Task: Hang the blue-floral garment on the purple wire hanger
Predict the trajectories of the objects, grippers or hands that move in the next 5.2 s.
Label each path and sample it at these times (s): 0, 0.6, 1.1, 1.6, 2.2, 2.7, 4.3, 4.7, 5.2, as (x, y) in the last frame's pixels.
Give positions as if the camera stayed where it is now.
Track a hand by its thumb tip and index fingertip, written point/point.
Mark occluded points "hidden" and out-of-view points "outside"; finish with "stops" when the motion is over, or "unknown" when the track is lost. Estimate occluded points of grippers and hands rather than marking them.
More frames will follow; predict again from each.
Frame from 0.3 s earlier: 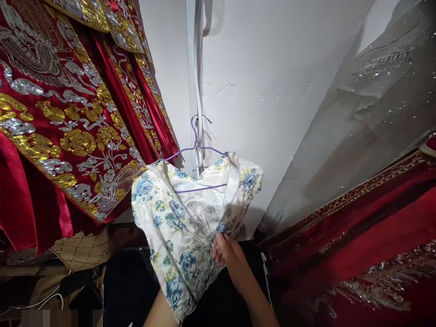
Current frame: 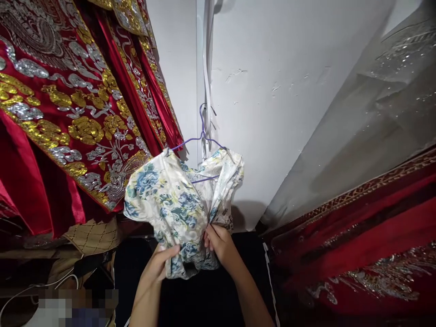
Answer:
blue-floral garment: (185, 211) (203, 196) (205, 196) (199, 200) (200, 197) (216, 219) (200, 209) (204, 212) (222, 197)
purple wire hanger: (203, 154) (203, 154) (203, 154) (203, 154) (203, 154) (203, 154) (203, 154) (212, 154) (213, 140)
left hand: (181, 240)/(181, 227) (204, 241)/(202, 230) (207, 233)/(208, 236) (197, 170)/(200, 158) (149, 194)/(155, 195) (184, 210)/(188, 214) (163, 190)/(162, 195) (170, 163)/(177, 160) (162, 149)/(159, 152)
right hand: (205, 223)/(206, 241) (206, 231)/(204, 244) (210, 175)/(207, 183) (206, 163)/(203, 172) (206, 212)/(206, 224) (217, 237)/(220, 251) (237, 185)/(222, 180) (246, 178)/(242, 154) (264, 153)/(263, 159)

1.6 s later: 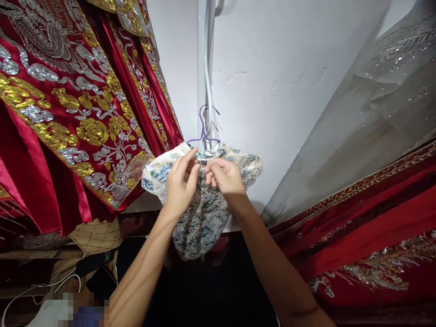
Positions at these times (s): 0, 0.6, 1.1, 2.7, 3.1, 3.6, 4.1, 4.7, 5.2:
blue-floral garment: (202, 198) (201, 195) (218, 216) (202, 207) (206, 210) (223, 195) (212, 200) (212, 199) (186, 278)
purple wire hanger: (204, 143) (204, 143) (204, 143) (204, 143) (215, 154) (216, 140) (206, 142) (171, 152) (177, 219)
left hand: (200, 169)/(202, 158) (152, 193)/(157, 194) (186, 208)/(191, 212) (165, 189)/(164, 193) (172, 162)/(179, 160) (164, 149)/(161, 152) (170, 154)/(169, 162) (172, 147)/(173, 155) (207, 180)/(217, 183)
right hand: (208, 162)/(206, 171) (207, 210)/(208, 221) (218, 234)/(222, 247) (238, 183)/(223, 179) (246, 177)/(242, 154) (264, 152)/(262, 159) (269, 152)/(252, 159) (270, 132)/(228, 152) unknown

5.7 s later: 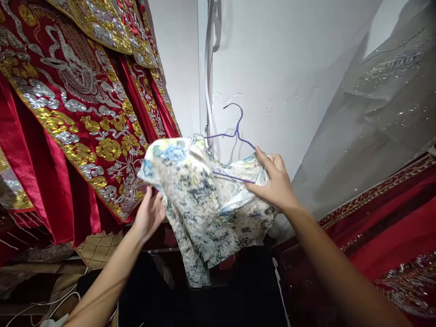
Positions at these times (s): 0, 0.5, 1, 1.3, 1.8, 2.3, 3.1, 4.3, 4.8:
blue-floral garment: (204, 207) (214, 217) (194, 215) (196, 216) (209, 212) (218, 203) (205, 203) (205, 203) (212, 205)
purple wire hanger: (232, 154) (212, 167) stops
left hand: (154, 191)/(178, 195) (189, 243)/(187, 234) (195, 252)/(192, 240) (194, 257)/(192, 243) (186, 246)/(177, 242) (217, 239)/(218, 240) unknown
right hand: (246, 182)/(255, 149) (238, 213)/(236, 194) (213, 219)/(214, 228) (211, 224)/(212, 229) (213, 235)/(217, 247) (221, 212)/(220, 220) (221, 172)/(219, 179) stops

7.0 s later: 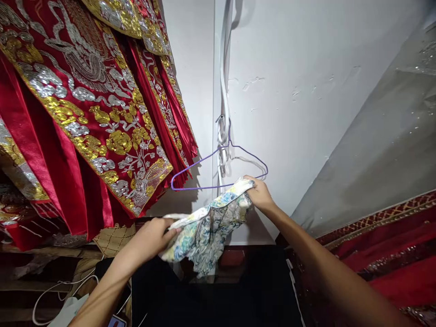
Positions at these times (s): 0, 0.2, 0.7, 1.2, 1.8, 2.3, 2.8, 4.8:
blue-floral garment: (208, 229) (217, 222) (228, 222) (230, 226) (227, 230) (252, 213) (268, 257) (210, 214)
purple wire hanger: (223, 165) (223, 165) (223, 165) (223, 165) (247, 164) (236, 148) (238, 178) (220, 162)
right hand: (245, 187)/(241, 188) (261, 184)/(260, 187) (275, 196)/(267, 194) (276, 194)/(270, 191) (274, 202)/(279, 171) (296, 153)/(289, 162) (290, 235)/(274, 252) (242, 216)/(244, 200)

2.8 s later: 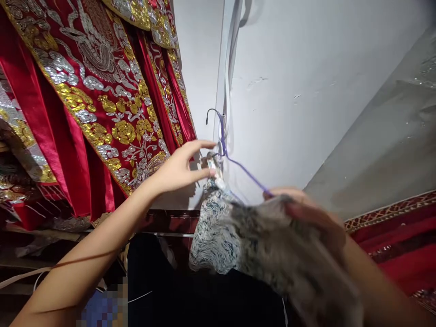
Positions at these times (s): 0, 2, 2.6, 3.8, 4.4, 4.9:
blue-floral garment: (255, 241) (207, 207) (201, 203) (209, 198) (215, 197) (220, 221)
purple wire hanger: (235, 173) (220, 158) stops
left hand: (218, 168)/(221, 150) (197, 223)/(194, 217) (191, 223)/(187, 220) (211, 217)/(212, 215) (173, 152)/(177, 154) (187, 206)/(189, 211)
right hand: (276, 222)/(261, 238) (237, 210)/(240, 195) (224, 220)/(224, 234) (226, 163)/(222, 172) (224, 194)/(225, 206) (233, 238)/(239, 254)

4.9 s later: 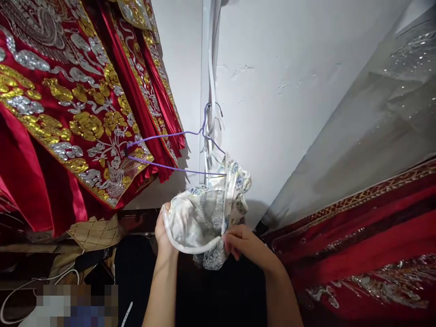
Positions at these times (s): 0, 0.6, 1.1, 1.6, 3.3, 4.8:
blue-floral garment: (208, 218) (210, 252) (192, 228) (202, 214) (201, 202) (192, 205)
purple wire hanger: (191, 151) (191, 151) (191, 151) (191, 151) (191, 151) (222, 152)
left hand: (172, 206)/(174, 211) (190, 237)/(195, 212) (168, 242)/(153, 257) (167, 175)/(164, 178) (141, 164)/(156, 160) (159, 178)/(170, 177)
right hand: (221, 234)/(228, 250) (198, 217)/(192, 227) (222, 179)/(211, 164) (238, 186)/(221, 184) (260, 166)/(242, 166) (238, 181)/(253, 145)

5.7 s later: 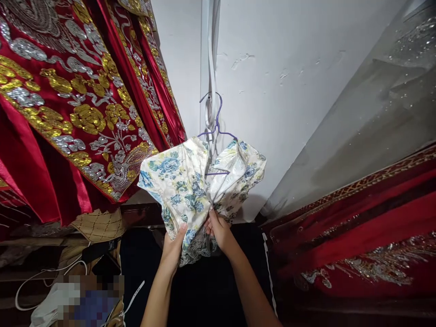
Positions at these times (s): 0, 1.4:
blue-floral garment: (201, 195) (218, 185)
left hand: (185, 222)/(178, 213) (209, 226)/(211, 226)

